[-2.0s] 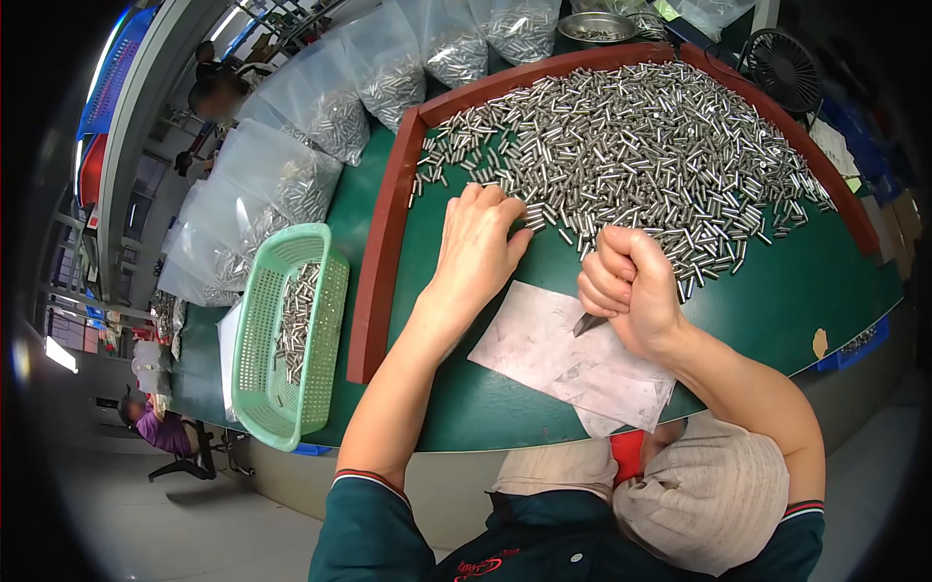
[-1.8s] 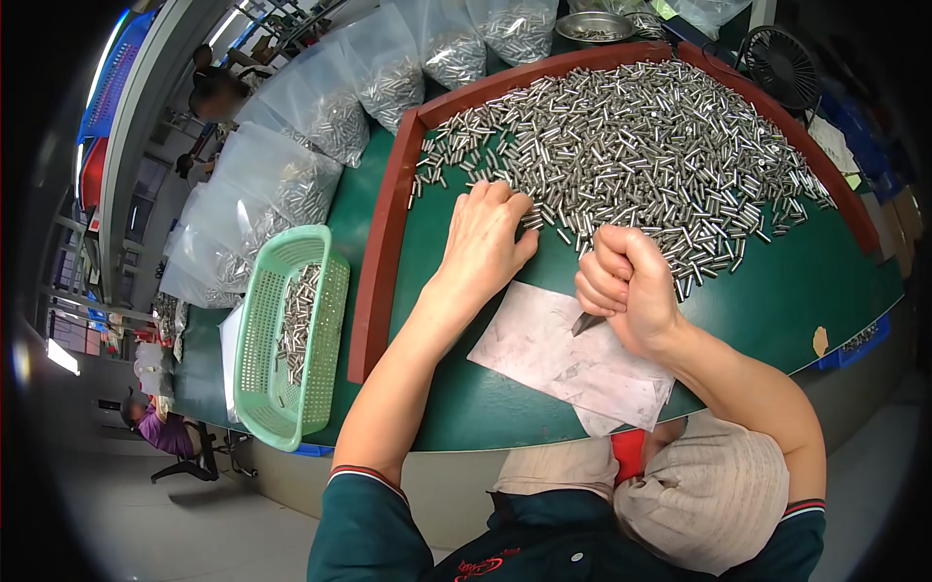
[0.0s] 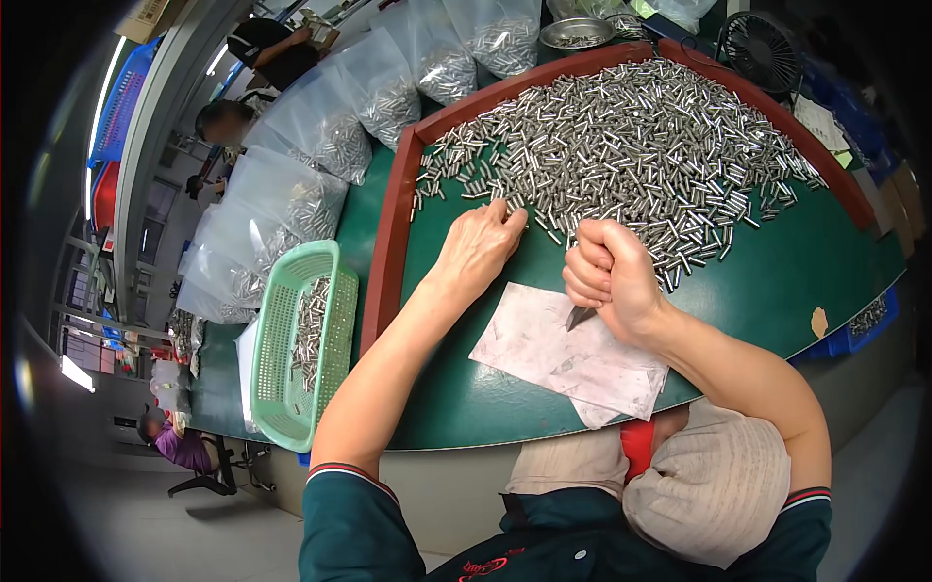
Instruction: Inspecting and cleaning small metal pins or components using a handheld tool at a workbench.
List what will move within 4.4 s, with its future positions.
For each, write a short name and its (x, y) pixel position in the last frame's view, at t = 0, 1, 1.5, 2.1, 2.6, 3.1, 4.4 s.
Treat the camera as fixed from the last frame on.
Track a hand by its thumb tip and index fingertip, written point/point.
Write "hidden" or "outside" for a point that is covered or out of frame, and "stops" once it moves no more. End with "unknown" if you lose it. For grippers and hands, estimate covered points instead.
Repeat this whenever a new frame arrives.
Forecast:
left hand: (511, 235)/(509, 225) (505, 229)/(508, 223) (504, 234)/(503, 234) (530, 340)/(539, 325) (532, 340)/(539, 316) (536, 328)/(530, 320) (538, 344)/(542, 318)

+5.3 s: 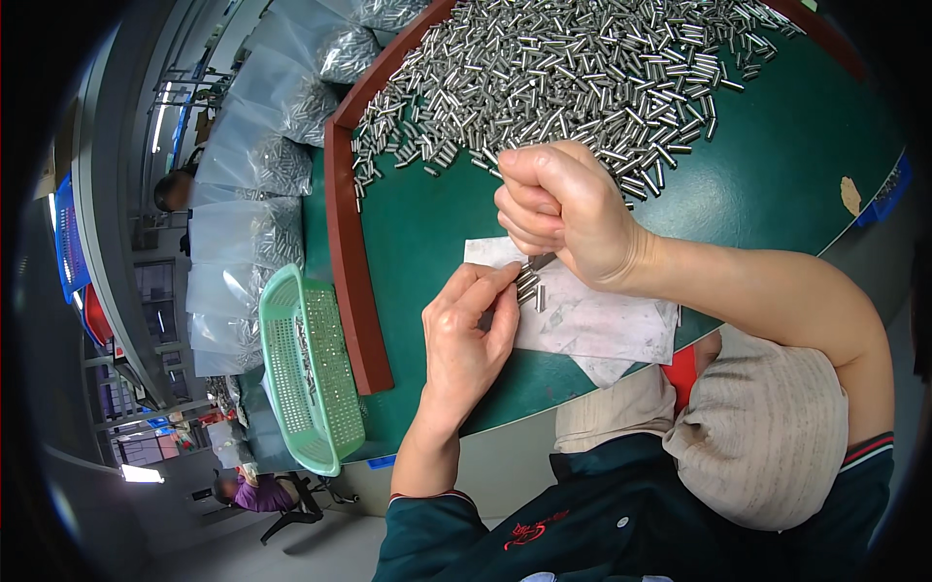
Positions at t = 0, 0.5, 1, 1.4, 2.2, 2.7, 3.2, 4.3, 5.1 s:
dark pointed metal scraper blade: (540, 260) (539, 262) (539, 263) (545, 263) (545, 275) (545, 283) hidden (541, 287) (548, 258)
left hand: (506, 289)/(511, 270) (507, 289)/(511, 269) (508, 289)/(512, 270) (527, 302)/(514, 272) (521, 310)/(516, 268) (520, 308)/(513, 268) (521, 307)/(508, 302) (522, 306)/(511, 302) (520, 310)/(505, 297)

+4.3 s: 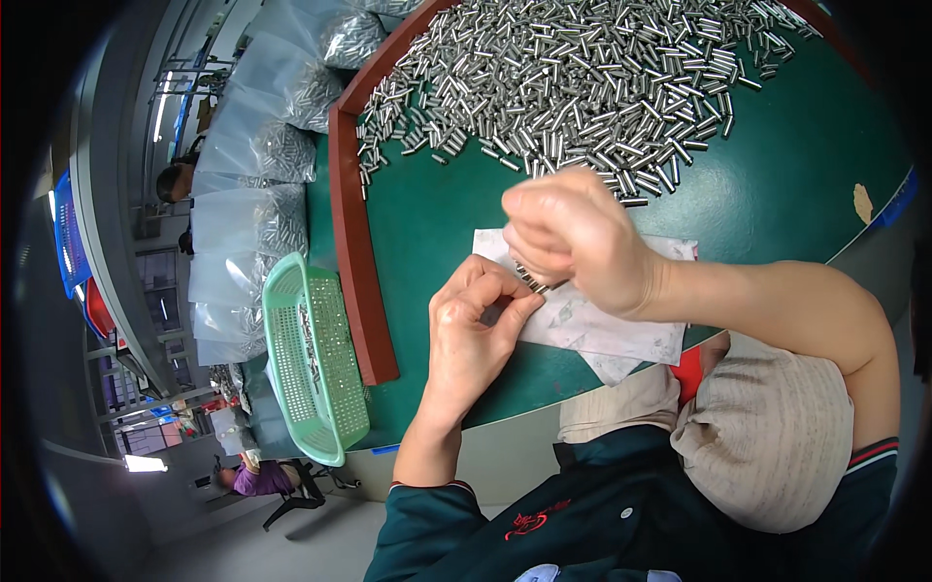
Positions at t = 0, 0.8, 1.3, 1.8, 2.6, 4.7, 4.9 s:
dark pointed metal scraper blade: (556, 284) (564, 254) (561, 262) (558, 266) hidden hidden hidden
right hand: (511, 199)/(575, 243) (524, 144)/(589, 199) (517, 165)/(580, 216) (521, 164)/(580, 217) (509, 221)/(562, 261) unknown

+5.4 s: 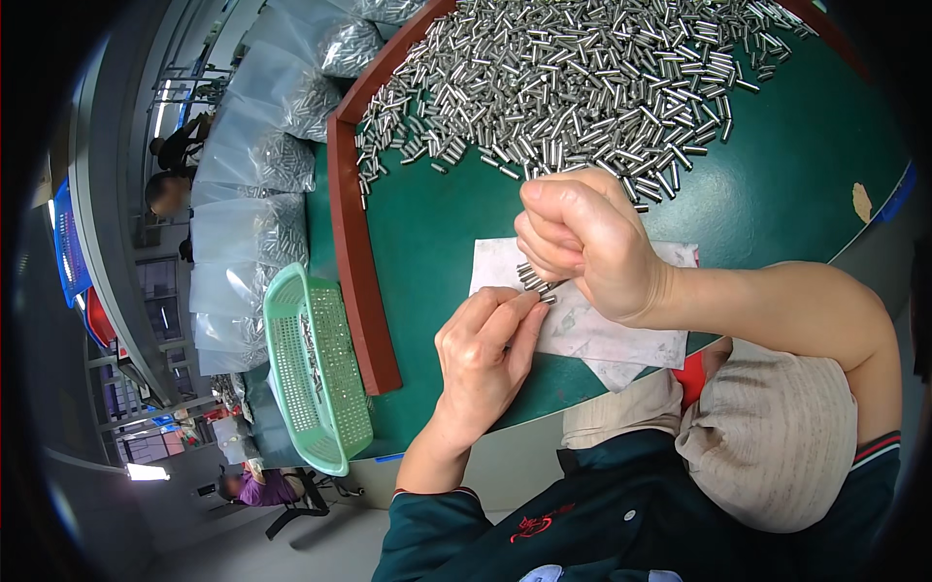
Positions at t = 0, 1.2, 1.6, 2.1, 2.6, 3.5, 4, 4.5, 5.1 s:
left hand: (533, 310)/(529, 303) (537, 319)/(529, 302) (533, 314)/(532, 303) (532, 315)/(529, 301) (526, 314)/(530, 298) (527, 313)/(528, 301) (526, 307)/(528, 263) (520, 295)/(519, 251) (525, 292)/(521, 278)
right hand: (525, 185)/(585, 237) (530, 208)/(580, 251) (521, 216)/(580, 267) (527, 201)/(588, 253) (536, 213)/(584, 255) (528, 194)/(591, 251) (523, 180)/(576, 228) (520, 168)/(575, 216) (535, 164)/(592, 213)

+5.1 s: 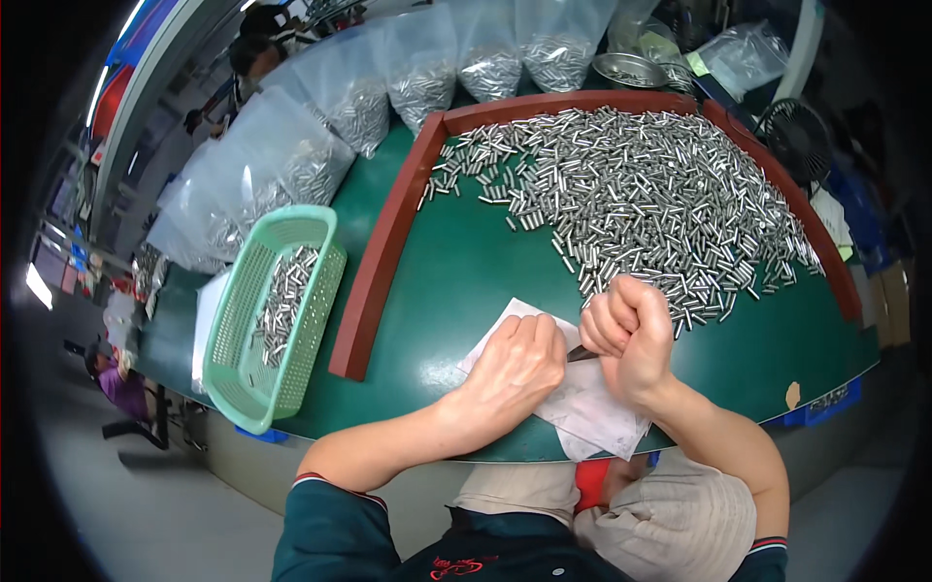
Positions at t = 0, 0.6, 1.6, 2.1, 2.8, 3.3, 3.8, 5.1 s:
small bunch of steel pins: hidden hidden (555, 332) (541, 313) (515, 299) hidden hidden hidden
left hand: (532, 359)/(535, 347) (535, 353)/(541, 338) (538, 331)/(543, 319) (531, 290)/(562, 314) (513, 275)/(530, 299) (269, 231)/(254, 227) (506, 246)/(514, 222) (513, 270)/(511, 266)
right hand: (616, 278)/(633, 329) (626, 270)/(640, 319) (622, 267)/(637, 314) (625, 264)/(640, 312) (627, 263)/(642, 310) (623, 266)/(638, 309) stops

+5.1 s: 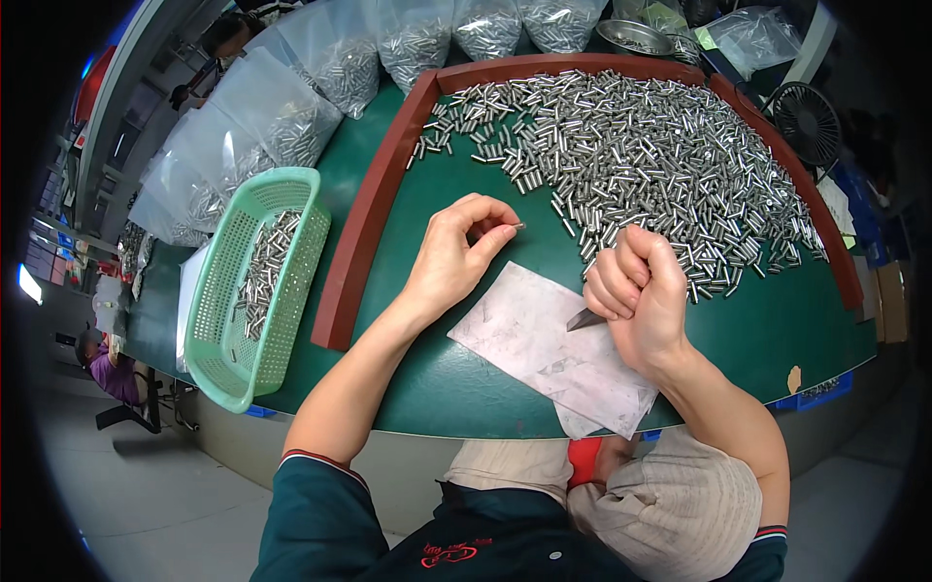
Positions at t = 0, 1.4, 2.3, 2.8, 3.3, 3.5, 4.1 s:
single steel pin: (518, 227) (553, 305) (557, 307) (551, 294) (536, 257) (491, 238) hidden
left hand: (508, 232)/(507, 227) (534, 307)/(536, 301) (536, 306)/(537, 302) (535, 294)/(535, 288) (525, 250)/(542, 251) (492, 204)/(504, 228) (512, 191)/(516, 183)

